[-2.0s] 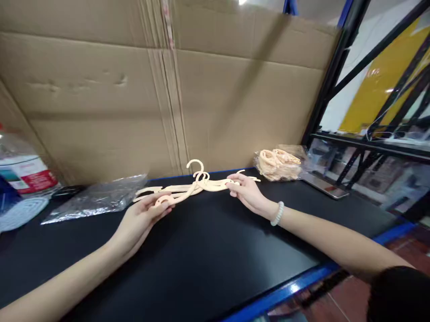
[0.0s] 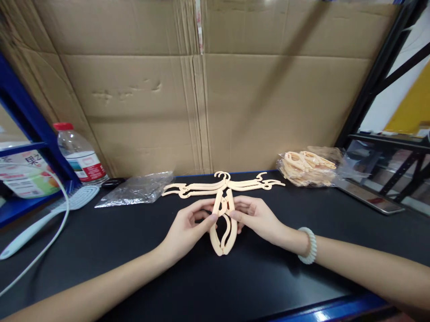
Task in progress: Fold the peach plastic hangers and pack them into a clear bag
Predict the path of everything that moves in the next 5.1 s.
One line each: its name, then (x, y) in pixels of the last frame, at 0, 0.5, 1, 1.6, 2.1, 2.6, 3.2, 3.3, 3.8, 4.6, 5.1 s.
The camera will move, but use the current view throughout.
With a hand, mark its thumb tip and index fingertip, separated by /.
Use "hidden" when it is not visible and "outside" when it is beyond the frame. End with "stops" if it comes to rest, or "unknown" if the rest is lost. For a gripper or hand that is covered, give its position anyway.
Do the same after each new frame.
peach folding plastic hanger: (223, 224) (222, 226) (223, 223) (222, 226) (219, 219) (215, 216) (209, 221) stops
peach folding plastic hanger: (222, 185) (222, 185) (222, 185) (222, 185) (222, 185) (222, 185) (226, 186) (227, 187) (239, 169) (230, 184) (225, 183)
left hand: (220, 215)/(221, 202) (217, 217)/(213, 209) (213, 222)/(219, 215) (210, 225)/(223, 213) (222, 250)/(237, 231) (219, 242)/(231, 226) (197, 207)/(204, 202) (197, 207)/(203, 202) (195, 205)/(197, 203) (197, 204)/(192, 183) (198, 201)/(200, 201)

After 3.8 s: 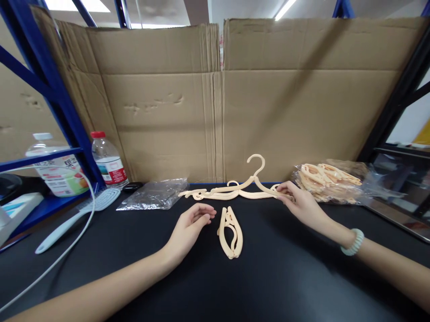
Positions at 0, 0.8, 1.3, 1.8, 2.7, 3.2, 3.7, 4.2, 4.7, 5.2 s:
peach folding plastic hanger: (254, 179) (245, 194) (241, 193) (241, 193) (240, 192) (246, 222) (247, 243) (247, 237) stops
left hand: (211, 214)/(213, 212) (214, 213)/(208, 191) (215, 211)/(216, 210) (213, 211)/(214, 212) (214, 211)/(214, 211) (216, 209)/(214, 210) (230, 222)/(230, 213) (234, 230)/(227, 221) (237, 231)/(233, 228) (237, 237)/(238, 227)
right hand: (278, 195)/(277, 193) (278, 209)/(269, 205) (281, 211)/(265, 202) (297, 201)/(282, 196) (283, 202)/(276, 191) (283, 200)/(275, 192) (267, 236)/(256, 238) (267, 251)/(244, 228) (271, 257)/(248, 237) (270, 254)/(249, 245)

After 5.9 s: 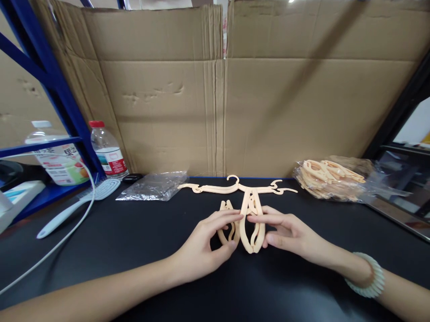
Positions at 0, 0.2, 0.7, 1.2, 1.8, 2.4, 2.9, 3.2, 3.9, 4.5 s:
peach folding plastic hanger: (228, 226) (228, 226) (228, 226) (228, 226) (224, 218) (222, 220) (220, 223) stops
peach folding plastic hanger: (252, 223) (252, 221) (254, 222) (253, 225) (247, 222) (244, 219) stops
peach folding plastic hanger: (236, 186) (236, 186) (236, 186) (236, 186) (236, 186) (236, 186) (236, 186) (240, 187) (242, 184) (253, 163)
left hand: (237, 241)/(249, 219) (235, 242)/(248, 217) (233, 251)/(250, 218) (227, 240)/(242, 223) (236, 261)/(247, 240) (227, 235)/(234, 230) (208, 210)/(200, 217) (208, 211)/(207, 215) (208, 211)/(210, 211) (203, 202)/(203, 192)
right hand: (267, 240)/(247, 218) (266, 240)/(247, 218) (266, 223)/(250, 222) (260, 221)/(250, 216) (261, 247)/(244, 234) (262, 235)/(248, 222) (281, 196)/(274, 188) (279, 197)/(274, 194) (281, 196)/(281, 198) (290, 186)/(291, 187)

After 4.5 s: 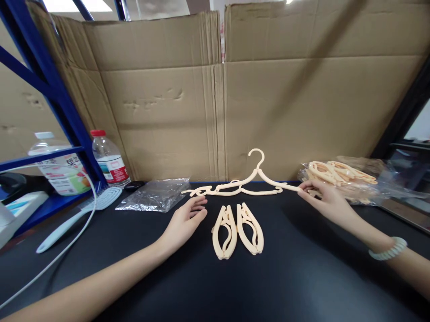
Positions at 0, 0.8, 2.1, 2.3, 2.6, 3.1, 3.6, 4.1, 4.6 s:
peach folding plastic hanger: (258, 171) (240, 187) (243, 192) (244, 192) (244, 192) (246, 205) (251, 243) (247, 244) (253, 237)
left hand: (206, 210)/(206, 199) (211, 213)/(215, 201) (216, 215)/(217, 209) (216, 215)/(218, 209) (216, 215)/(218, 208) (213, 213)/(216, 207) (224, 215)/(221, 214) (231, 223)/(228, 217) (240, 245)/(247, 226)
right hand: (298, 190)/(298, 191) (288, 203)/(287, 199) (285, 210)/(275, 194) (286, 207)/(277, 194) (286, 207)/(278, 194) (290, 202)/(278, 196) (280, 213)/(276, 194) (271, 253)/(249, 233) (274, 263)/(250, 228)

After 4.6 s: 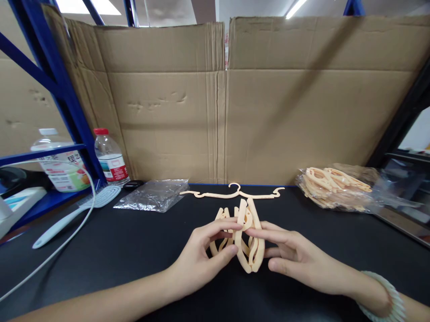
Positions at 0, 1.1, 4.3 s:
peach folding plastic hanger: (249, 238) (273, 222) (268, 222)
left hand: (236, 246)/(243, 228) (228, 240)/(237, 230) (214, 214)/(213, 208)
right hand: (269, 264)/(247, 230) (274, 216)/(267, 220) (414, 232)/(429, 231)

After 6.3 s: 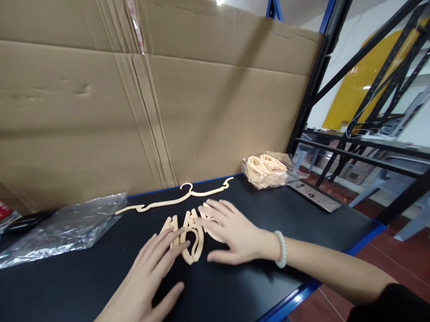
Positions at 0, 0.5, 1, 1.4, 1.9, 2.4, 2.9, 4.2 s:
peach folding plastic hanger: (169, 234) (165, 232) (154, 229) (143, 238) stops
peach folding plastic hanger: (192, 237) (191, 227) (180, 223) (165, 227) stops
peach folding plastic hanger: (211, 222) (209, 214) (199, 215) (190, 219) stops
peach folding plastic hanger: (189, 193) (189, 193) (189, 193) (189, 196) (192, 180) (182, 203) (184, 207) (181, 270)
left hand: (178, 275)/(189, 239) (182, 285)/(195, 246) (171, 261)/(180, 228) (148, 259)/(159, 242) (129, 236)/(135, 225) (141, 237)/(140, 212) (144, 242)/(152, 227) (160, 251)/(160, 254)
right hand: (210, 263)/(192, 219) (201, 270)/(193, 226) (200, 209)/(191, 199) (213, 194)/(214, 196) (219, 190)/(220, 191) (218, 205)/(218, 205) (223, 198)/(218, 196) (193, 238)/(205, 226)

